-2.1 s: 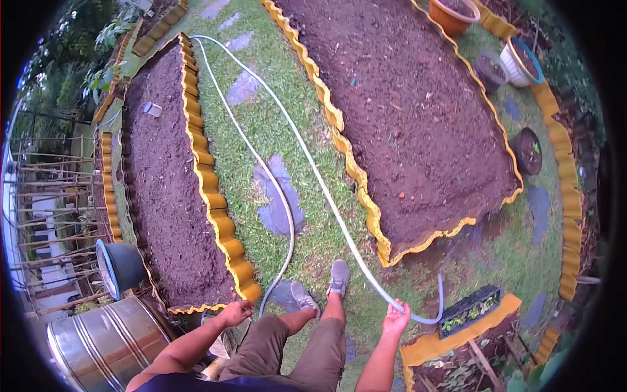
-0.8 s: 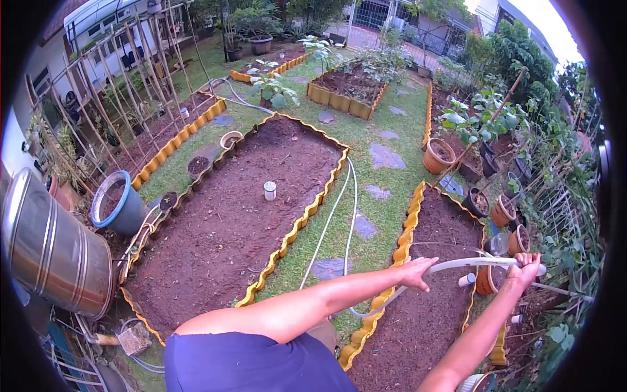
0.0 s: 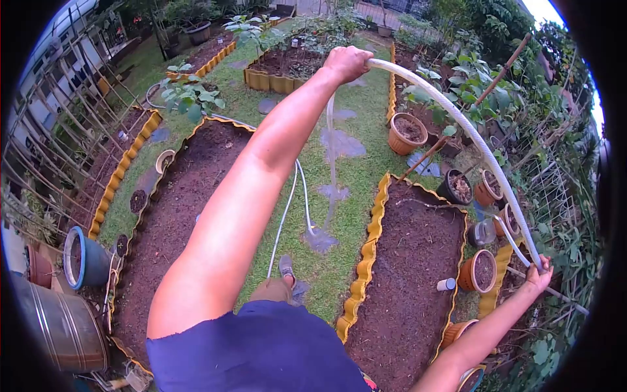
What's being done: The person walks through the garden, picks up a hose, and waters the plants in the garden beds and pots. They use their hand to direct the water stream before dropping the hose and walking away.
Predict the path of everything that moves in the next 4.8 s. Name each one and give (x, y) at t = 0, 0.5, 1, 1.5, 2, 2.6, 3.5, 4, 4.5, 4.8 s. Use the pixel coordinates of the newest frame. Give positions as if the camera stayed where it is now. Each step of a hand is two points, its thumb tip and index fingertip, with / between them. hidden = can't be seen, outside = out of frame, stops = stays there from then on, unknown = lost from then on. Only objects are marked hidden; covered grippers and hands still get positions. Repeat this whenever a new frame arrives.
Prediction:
white garden hose: (465, 125) (412, 73) (355, 35) (338, 38) (322, 41) (328, 43) (355, 30) (364, 34) (393, 34) (396, 26)
left hand: (369, 67)/(370, 61) (335, 12)/(332, 6) outside outside outside (260, 13)/(255, 15) (281, 42)/(277, 44) (294, 46)/(290, 46) (333, 54)/(328, 54) (350, 55)/(345, 57)
right hand: (552, 263)/(549, 261) (514, 249)/(512, 249) (436, 155)/(431, 151) (413, 131)/(407, 127) (387, 116)/(385, 116) (386, 81)/(383, 79) (412, 31)/(410, 31) (421, 34)/(421, 35) (426, 23)/(426, 24) (427, 13)/(427, 14)

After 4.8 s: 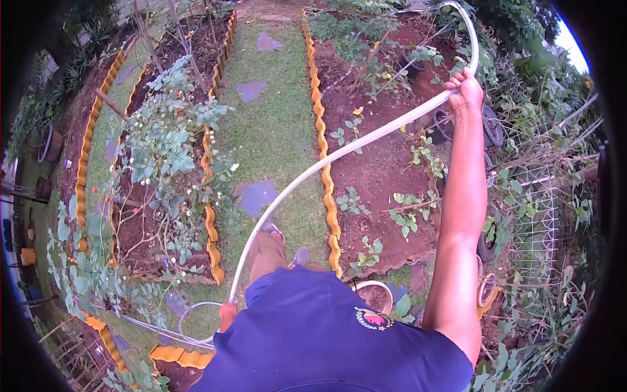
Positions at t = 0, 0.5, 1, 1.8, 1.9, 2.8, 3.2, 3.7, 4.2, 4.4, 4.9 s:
white garden hose: (328, 160) (370, 74) (347, 118) (402, 103) (400, 92) (396, 72) (394, 73) (396, 88) (407, 70) (412, 70) (398, 138)
left hand: (237, 302)/(231, 308) (267, 197)/(260, 201) (292, 184)/(289, 186) (322, 140)/(311, 136) (353, 96)/(343, 92) (374, 82)/(372, 80) (375, 71)/(377, 73) (400, 42)/(400, 45) (378, 84)/(372, 98) (343, 102)/(331, 105) (295, 130)/(292, 131)
right hand: (465, 67)/(462, 69) (505, 25)/(505, 29) (514, 44)/(516, 48) (462, 41)/(462, 45) (447, 47)/(448, 52) (422, 47)/(415, 46) (408, 39)/(402, 43) (399, 47)/(394, 52) (447, 37)/(438, 38) (480, 48)/(471, 49) (463, 93)/(457, 101)

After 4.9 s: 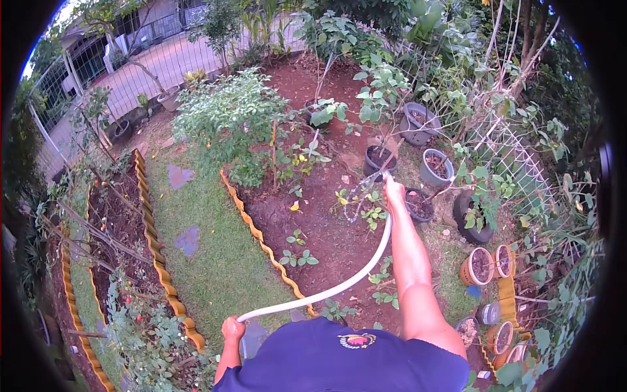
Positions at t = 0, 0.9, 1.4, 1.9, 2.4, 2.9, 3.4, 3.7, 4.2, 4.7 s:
white garden hose: (338, 288) (325, 276) (334, 301) (332, 309) (335, 313) (330, 321) (329, 323) stops
left hand: (242, 321)/(241, 320) (237, 337)/(234, 341) (229, 343)/(229, 345) (231, 342)/(230, 345) (233, 343)/(232, 345) (232, 342)/(232, 344) stops
right hand: (387, 174)/(385, 190) (372, 119)/(365, 128) (366, 165)/(362, 178) (364, 166)/(355, 173) (359, 180)/(357, 192) (354, 208)/(350, 215) (355, 212)/(350, 219) stops

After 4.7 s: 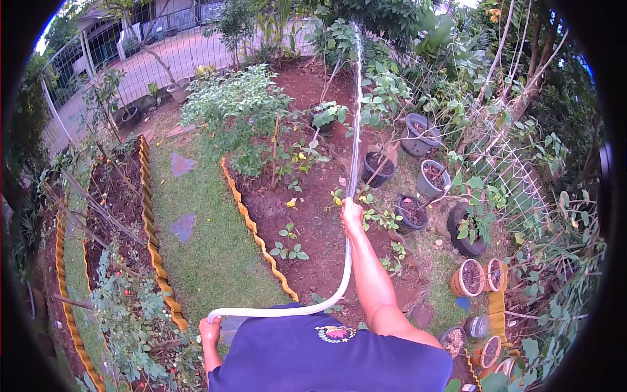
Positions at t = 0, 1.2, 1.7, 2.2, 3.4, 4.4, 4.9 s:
white garden hose: (313, 309) (313, 308) (283, 298) (284, 299) (314, 311) stops

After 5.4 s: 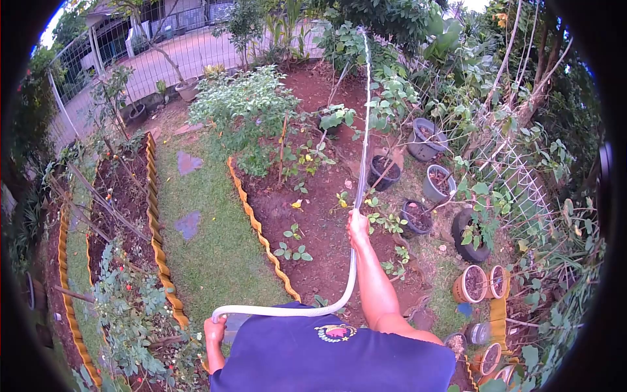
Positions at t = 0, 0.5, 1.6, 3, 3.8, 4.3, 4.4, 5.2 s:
right hand: (354, 209)/(348, 216) (353, 210)/(348, 218) (353, 210)/(348, 217) (358, 180)/(351, 187) (360, 179)/(353, 186) (358, 194)/(352, 200) stops

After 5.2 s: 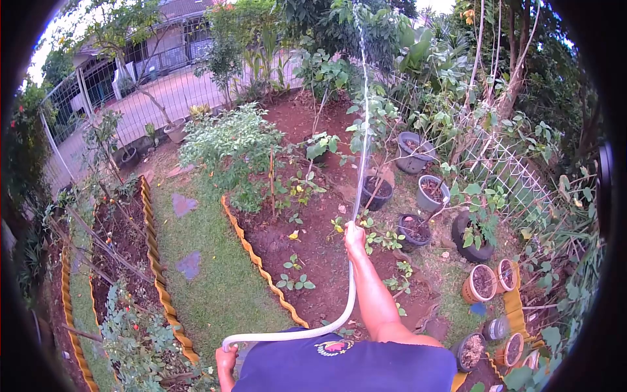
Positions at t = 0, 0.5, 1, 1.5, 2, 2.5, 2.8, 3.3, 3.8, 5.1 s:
white garden hose: (320, 331) (322, 331) (322, 332) (323, 334) (323, 332) (324, 332) (324, 333) (324, 335) (321, 337) (307, 358)
left hand: (236, 346)/(235, 351) (236, 345)/(235, 350) (238, 346)/(236, 351) (237, 345)/(235, 350) (238, 347)/(237, 353) (238, 347)/(237, 352) (239, 348)/(237, 352) (239, 346)/(237, 352) (238, 346)/(236, 351) (226, 345)/(221, 350)
right hand: (348, 221)/(343, 229) (348, 214)/(344, 218) (351, 219)/(344, 226) (345, 222)/(342, 230) (338, 218)/(338, 227) (341, 217)/(339, 227) (338, 221)/(335, 224) (338, 229)/(336, 233) (345, 231)/(340, 237) (363, 281)/(357, 287)

